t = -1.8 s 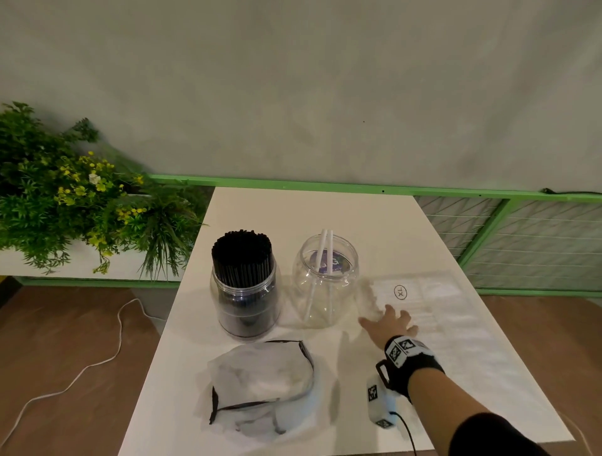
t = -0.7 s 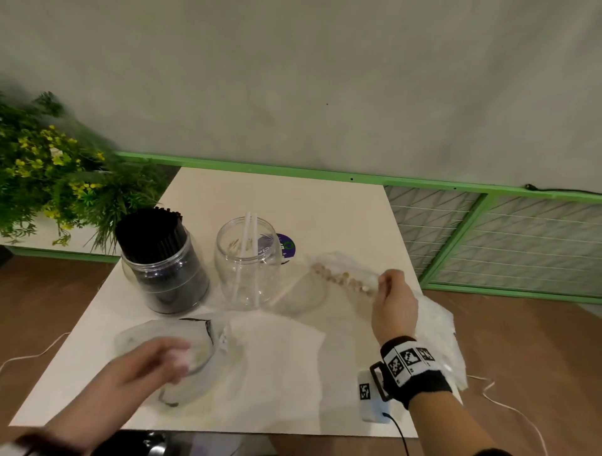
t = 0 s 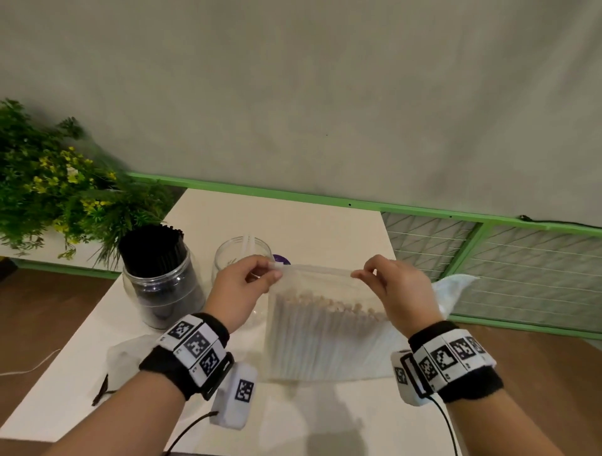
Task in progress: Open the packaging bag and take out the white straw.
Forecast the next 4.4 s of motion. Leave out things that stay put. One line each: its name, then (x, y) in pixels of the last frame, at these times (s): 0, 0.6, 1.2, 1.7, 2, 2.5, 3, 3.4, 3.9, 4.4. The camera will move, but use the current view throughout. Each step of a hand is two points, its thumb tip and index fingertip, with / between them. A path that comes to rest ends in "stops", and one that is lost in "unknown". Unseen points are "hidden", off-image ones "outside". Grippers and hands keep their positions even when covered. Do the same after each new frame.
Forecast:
translucent plastic packaging bag: (348, 324) (350, 305) (304, 314) (306, 314) (322, 319) (342, 245) (313, 230) (313, 247) (313, 284) (312, 298)
large bundle of white straws: (334, 338) (319, 331) (300, 327) (302, 324) (319, 329) (346, 259) (323, 237) (321, 254) (316, 294) (311, 310)
left hand: (277, 273)/(276, 271) (251, 274)/(252, 278) (205, 261)/(209, 263) (255, 267)/(232, 223) (301, 303)/(310, 273) (296, 257)/(289, 237) (270, 238)/(263, 228) (263, 249)/(263, 242) (275, 283)/(278, 277) (281, 290)/(269, 276)
right hand: (353, 274)/(371, 279) (257, 269)/(254, 270) (402, 258)/(395, 256) (408, 262)/(399, 259) (405, 269)/(398, 264) (402, 269)/(414, 264) (383, 221)/(384, 211) (388, 234)/(386, 227) (371, 261)/(375, 250) (378, 264)/(380, 250)

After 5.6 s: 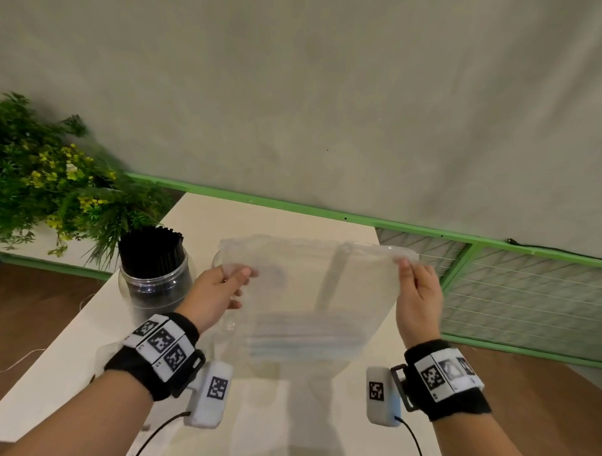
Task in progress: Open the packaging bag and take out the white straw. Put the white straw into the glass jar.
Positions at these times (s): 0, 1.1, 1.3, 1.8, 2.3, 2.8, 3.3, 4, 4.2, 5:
translucent plastic packaging bag: (312, 296) (299, 321) (296, 307) (277, 271) (183, 282) (183, 313) (162, 316) (163, 325) (160, 323) (161, 331)
large bundle of white straws: (303, 337) (291, 347) (291, 336) (250, 295) (152, 294) (159, 307) (142, 308) (140, 320) (137, 319) (136, 328)
left hand: (245, 272)/(256, 275) (296, 288)/(288, 298) (287, 284)/(285, 290) (250, 335)/(237, 288) (141, 317)/(135, 282) (132, 336)/(129, 313) (89, 277)/(109, 258) (75, 318)/(104, 295) (98, 295)/(112, 297) (105, 301)/(114, 295)
right hand: (404, 260)/(390, 266) (295, 361)/(316, 299) (311, 333)/(317, 325) (290, 284)/(282, 276) (164, 329)/(180, 324) (188, 352)/(180, 358) (181, 348)/(186, 347) (182, 356)/(182, 361) stops

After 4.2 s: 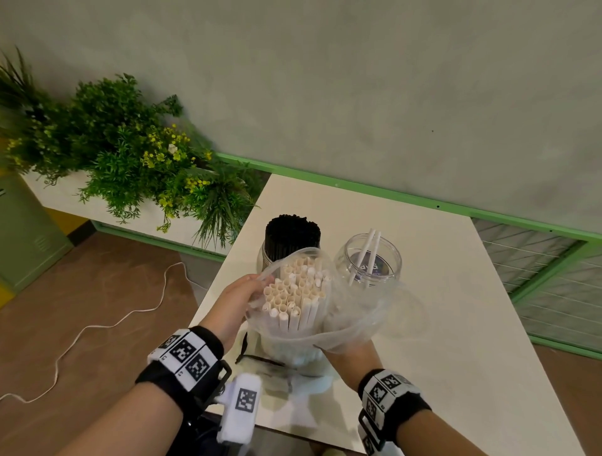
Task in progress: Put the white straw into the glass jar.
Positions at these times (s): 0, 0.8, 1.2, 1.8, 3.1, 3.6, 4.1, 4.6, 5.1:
translucent plastic packaging bag: (315, 315) (311, 321) (326, 316) (315, 342) (317, 347) (322, 348) (312, 355) (308, 361) (307, 359)
large bundle of white straws: (293, 308) (287, 316) (300, 319) (303, 318) (305, 317) (305, 317) (305, 320) (307, 326) (307, 327)
left hand: (265, 285)/(278, 288) (264, 289)/(267, 283) (324, 327)/(328, 272) (327, 326)/(323, 268) (316, 315)/(316, 267) (316, 322)/(314, 268) (316, 329)/(317, 266) (331, 331)/(336, 284) (326, 307)/(324, 301)
right hand: (328, 346)/(333, 354) (327, 344)/(328, 352) (313, 347)/(318, 326) (338, 302)/(334, 302) (330, 333)/(337, 317) (343, 277)/(329, 266) (322, 310)/(320, 309) (317, 327)/(315, 299) (329, 357)/(318, 341)

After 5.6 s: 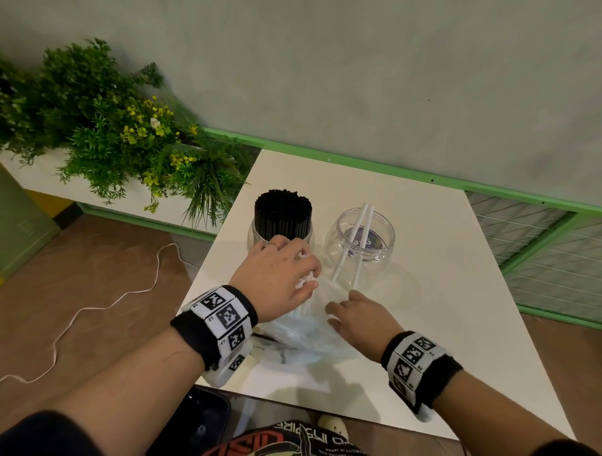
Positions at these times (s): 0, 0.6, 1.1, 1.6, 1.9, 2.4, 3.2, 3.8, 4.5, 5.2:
translucent plastic packaging bag: (306, 329) (319, 327) (311, 343) (322, 342) (327, 340) (327, 338) (329, 334) (332, 334) (334, 336) (326, 336)
large bundle of white straws: (301, 303) (299, 311) (300, 318) (300, 316) (303, 315) stops
right hand: (331, 323)/(329, 309) (340, 348)/(335, 322) (322, 365)/(317, 304) (345, 325)/(352, 314) (360, 337)/(363, 314) (358, 329)/(364, 323) (373, 320)/(378, 322) (378, 306)/(367, 302) (360, 309)/(358, 300) (362, 315)/(365, 321)

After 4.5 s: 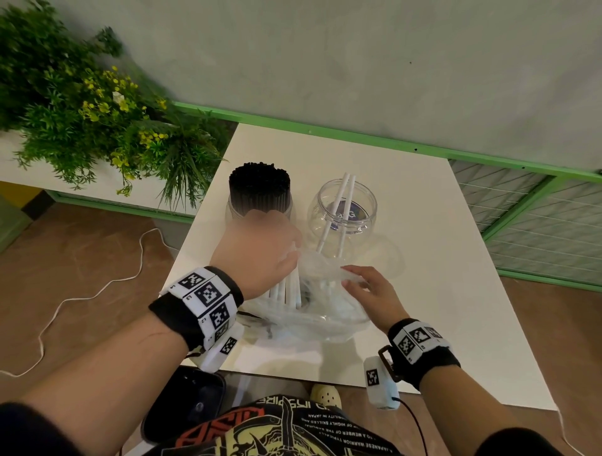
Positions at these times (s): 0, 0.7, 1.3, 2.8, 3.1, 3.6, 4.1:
translucent plastic packaging bag: (318, 308) (311, 307) (306, 311) (298, 309) (289, 309) (274, 308) (274, 308)
large bundle of white straws: (285, 286) (286, 285) (284, 287) (284, 287) (279, 284) (285, 278) (278, 275)
left hand: (296, 251)/(295, 247) (298, 253)/(296, 248) (299, 249)/(298, 245) (300, 249)/(298, 242) (292, 251)/(293, 242) (297, 253)/(298, 213) (294, 251)/(297, 227)
right hand: (344, 281)/(342, 272) (347, 287)/(350, 292) (336, 290)/(338, 300) (310, 330)/(319, 268) (307, 323)/(317, 269) (287, 273)/(293, 234) (287, 264)/(289, 246)

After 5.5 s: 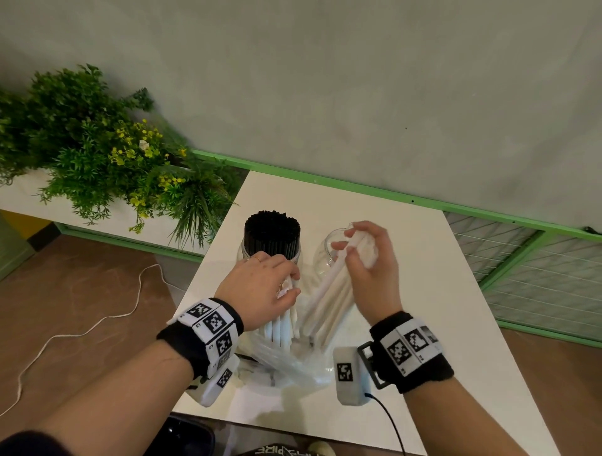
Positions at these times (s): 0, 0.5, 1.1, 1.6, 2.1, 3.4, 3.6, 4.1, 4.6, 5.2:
large bundle of white straws: (280, 322) (282, 321) (284, 319) (283, 316) (283, 314) (285, 315) (284, 306) (279, 309) (284, 317) (285, 314)
small bunch of white straws: (334, 293) (391, 212) (349, 244) (347, 256) (343, 253) (342, 259) (341, 259) (350, 254) stops
left hand: (299, 289)/(295, 283) (298, 288)/(295, 283) (297, 286)/(296, 282) (294, 284)/(293, 278) (293, 282)/(293, 276) (301, 294)/(296, 273) (292, 299)/(288, 272) (289, 295)/(285, 269) (282, 300)/(282, 268) (285, 296)/(283, 273)
right hand: (352, 251)/(351, 229) (421, 184)/(442, 161) (369, 216)/(374, 197) (365, 227)/(365, 210) (355, 210)/(351, 209) (355, 215)/(357, 221) (353, 212)/(357, 221) (329, 264)/(330, 248) (281, 306)/(278, 279) (284, 309)/(287, 293)

